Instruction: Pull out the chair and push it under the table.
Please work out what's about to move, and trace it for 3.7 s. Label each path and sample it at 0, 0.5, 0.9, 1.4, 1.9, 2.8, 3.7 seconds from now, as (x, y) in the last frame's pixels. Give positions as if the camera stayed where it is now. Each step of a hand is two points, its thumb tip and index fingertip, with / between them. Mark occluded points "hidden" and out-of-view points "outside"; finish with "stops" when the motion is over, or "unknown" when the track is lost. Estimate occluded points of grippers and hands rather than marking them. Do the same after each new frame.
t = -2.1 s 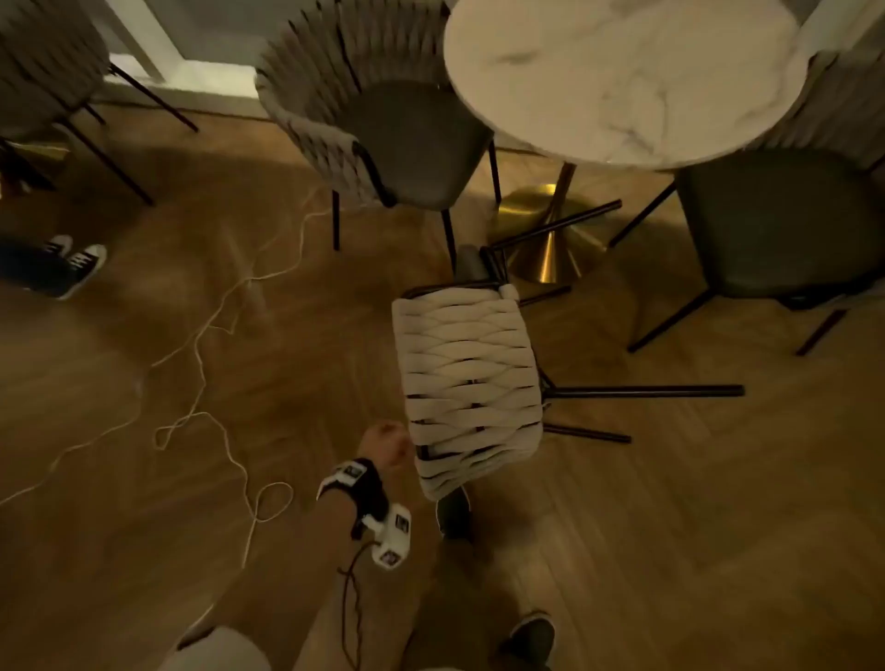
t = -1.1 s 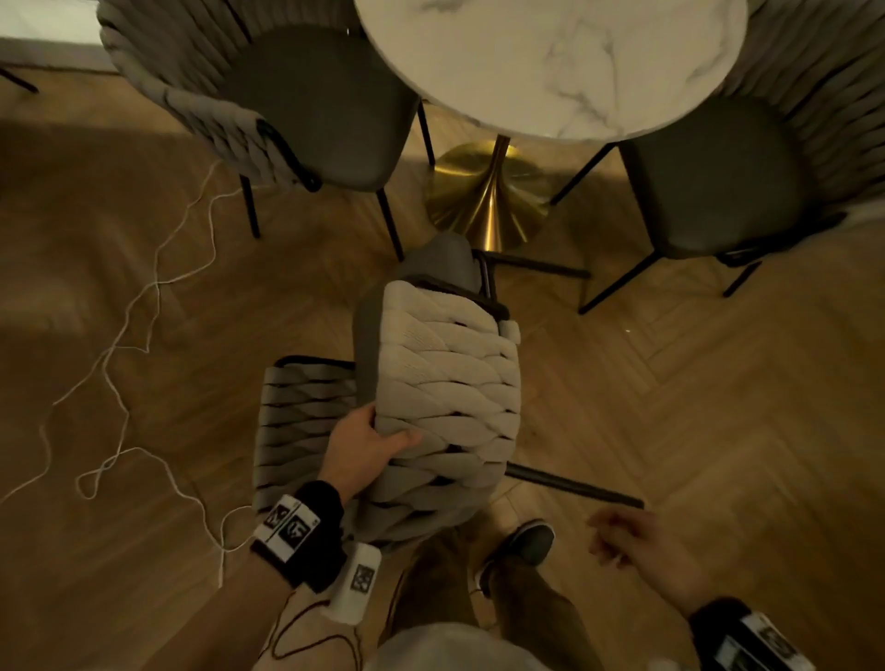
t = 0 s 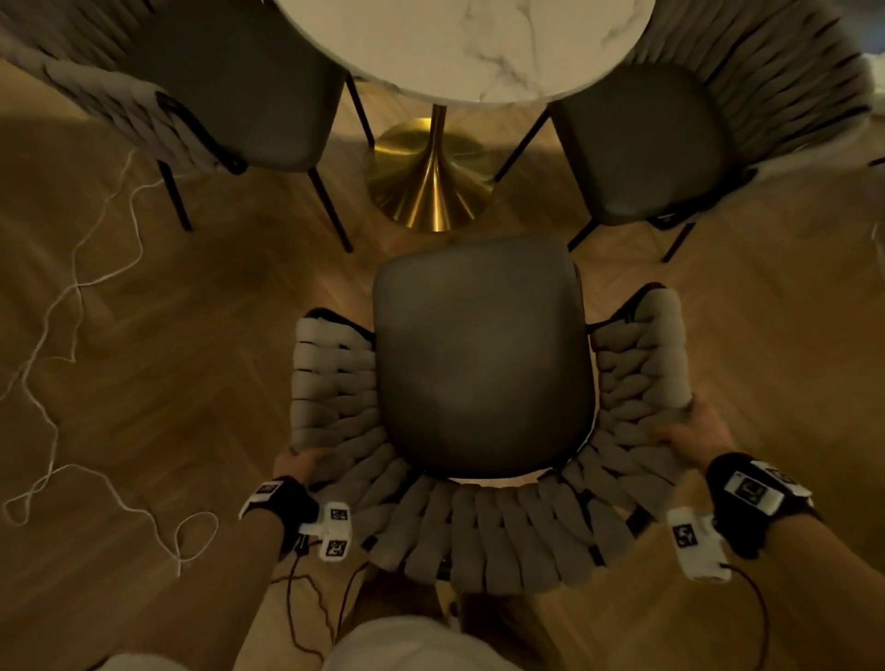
grey woven-back chair: (484, 408) (467, 377) (428, 419) (441, 421) (443, 412) (452, 333) (447, 281)
left hand: (333, 452)/(313, 450) (318, 364)/(295, 354) (277, 434)/(251, 426) (293, 465)/(272, 454) (360, 528)/(344, 522) (376, 401)/(369, 402) (375, 314)/(372, 315)
right hand: (650, 429)/(677, 404) (632, 404)/(654, 387) (585, 464)/(605, 445) (603, 463)/(625, 445) (579, 510)/(569, 522) (578, 402)/(573, 405) (562, 316)/(562, 321)

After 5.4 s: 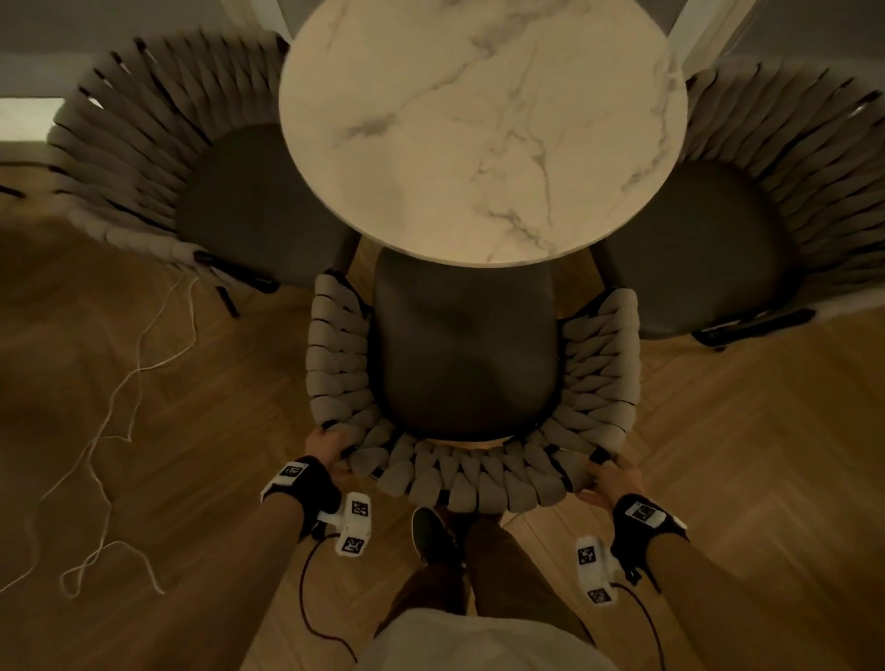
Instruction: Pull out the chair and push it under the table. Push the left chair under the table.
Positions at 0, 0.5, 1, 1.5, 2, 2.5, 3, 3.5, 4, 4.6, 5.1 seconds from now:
grey woven-back chair: (470, 380) (452, 387) stops
grey woven-back chair: (207, 180) (207, 180) (207, 180) (207, 180) (207, 180) (207, 163) (216, 164) (228, 145) (230, 140) (228, 145) (223, 138)

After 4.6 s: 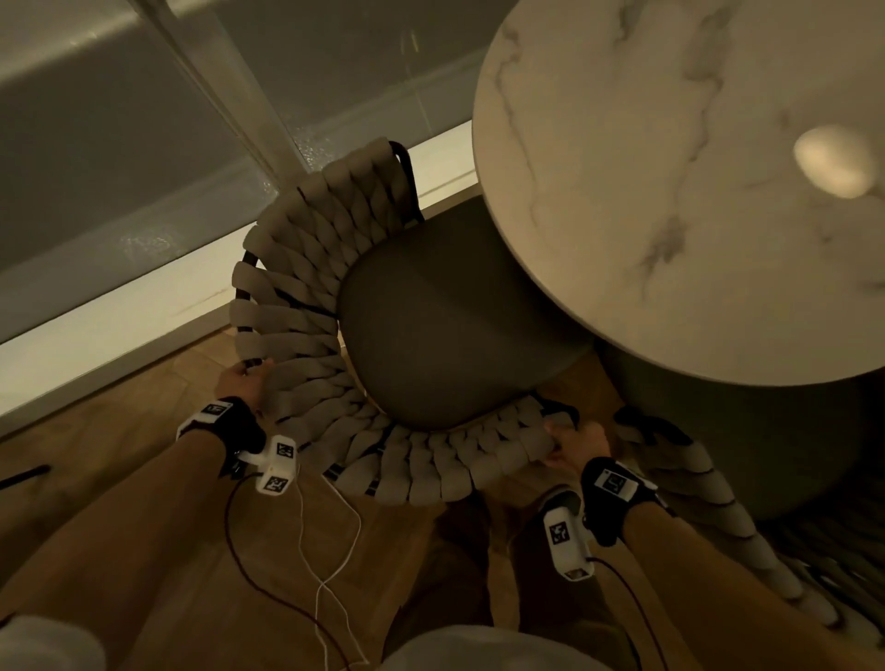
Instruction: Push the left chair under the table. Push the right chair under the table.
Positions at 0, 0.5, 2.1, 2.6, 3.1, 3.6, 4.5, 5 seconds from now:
grey woven-back chair: (401, 329) (400, 327) (459, 349) stops

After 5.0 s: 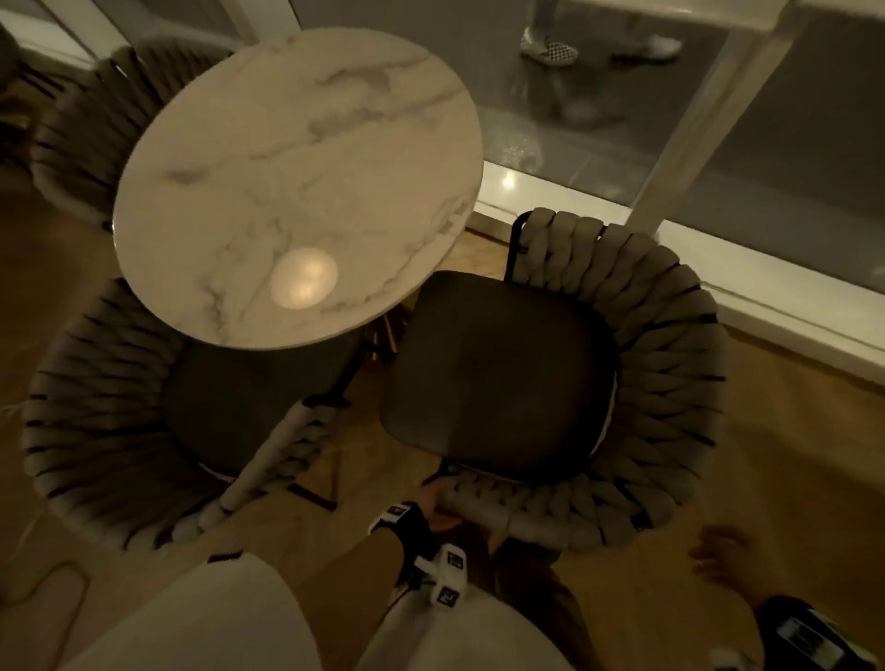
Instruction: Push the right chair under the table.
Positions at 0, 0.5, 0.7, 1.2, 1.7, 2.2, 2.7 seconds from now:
grey woven-back chair: (553, 380) (552, 361) (547, 346) (547, 323) (539, 311) stops
left hand: (452, 484)/(451, 492) (426, 453)/(425, 466) (423, 427)/(415, 442) (405, 391)/(399, 406) (407, 375)/(399, 389) (405, 378)/(392, 392) (412, 379)/(408, 394)
right hand: (708, 539)/(703, 540) (683, 429)/(692, 432) (676, 405)/(691, 412) (655, 395)/(668, 399) (644, 371)/(659, 374) (641, 369)/(651, 373) (641, 382)/(651, 383)

